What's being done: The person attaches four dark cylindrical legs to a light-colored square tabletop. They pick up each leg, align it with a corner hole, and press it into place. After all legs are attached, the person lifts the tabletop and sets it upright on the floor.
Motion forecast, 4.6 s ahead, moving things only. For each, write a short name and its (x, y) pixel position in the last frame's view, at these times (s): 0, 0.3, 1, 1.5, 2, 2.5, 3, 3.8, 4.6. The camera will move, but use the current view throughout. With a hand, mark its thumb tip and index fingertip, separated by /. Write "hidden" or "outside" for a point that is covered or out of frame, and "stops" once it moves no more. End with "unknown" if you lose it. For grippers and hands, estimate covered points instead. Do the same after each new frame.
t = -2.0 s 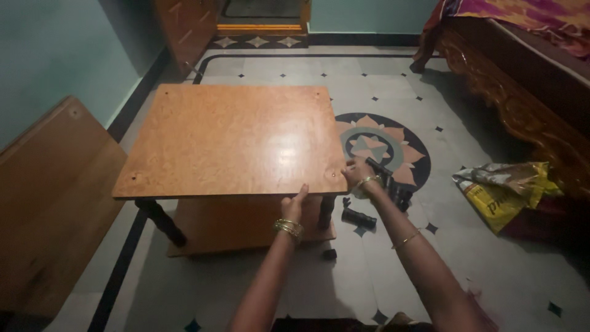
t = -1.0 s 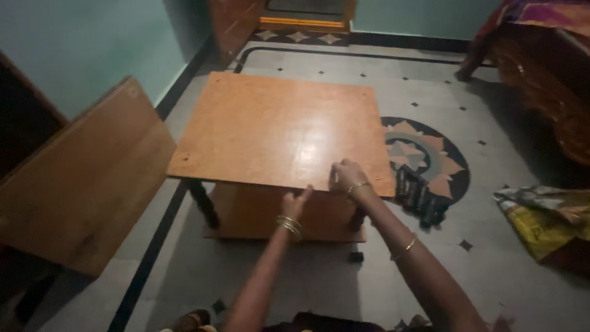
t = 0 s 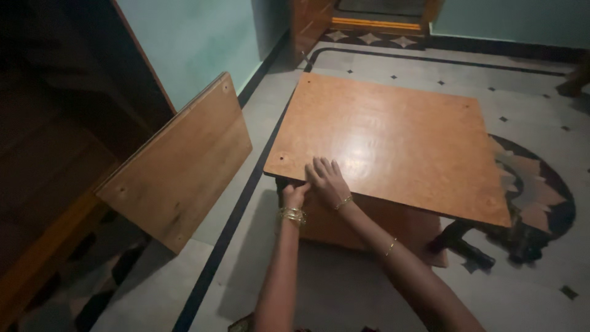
left hand: (309, 181)/(306, 178) (264, 167)/(268, 171) (280, 171)/(276, 172) (280, 167)/(278, 164) (275, 178)/(276, 162) (272, 173)/(274, 165) (269, 165)/(274, 164) (271, 163)/(274, 162) (275, 167)/(275, 166)
right hand: (311, 181)/(309, 163) (317, 179)/(308, 160) (279, 171)/(276, 153) (278, 163)/(278, 153) (284, 169)/(280, 154) (278, 172)/(279, 153) (283, 173)/(277, 157) (284, 179)/(278, 158) (279, 177)/(277, 158)

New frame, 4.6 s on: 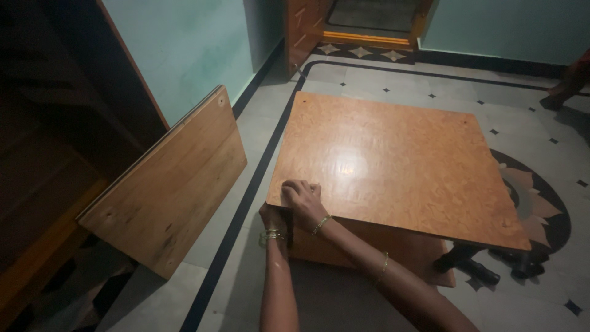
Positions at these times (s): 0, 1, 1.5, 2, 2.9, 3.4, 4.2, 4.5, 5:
right hand: (286, 208)/(284, 187) (287, 208)/(283, 189) (289, 209)/(287, 185) (290, 204)/(287, 191) (285, 203)/(282, 191) (288, 205)/(282, 190) (307, 202)/(307, 187) stops

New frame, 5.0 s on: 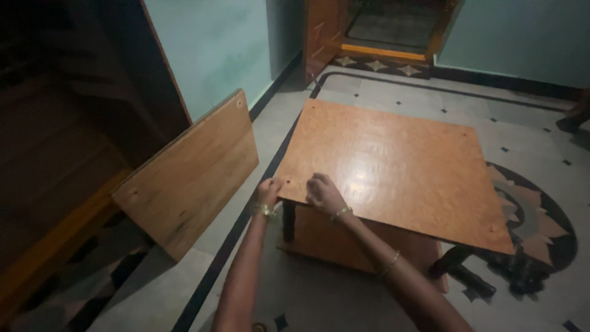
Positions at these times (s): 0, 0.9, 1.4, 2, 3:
left hand: (283, 177)/(281, 179) (284, 182)/(291, 186) (284, 188)/(289, 187) (283, 187)/(289, 188) (289, 188)/(287, 187)
right hand: (308, 197)/(310, 182) (295, 190)/(296, 180) stops

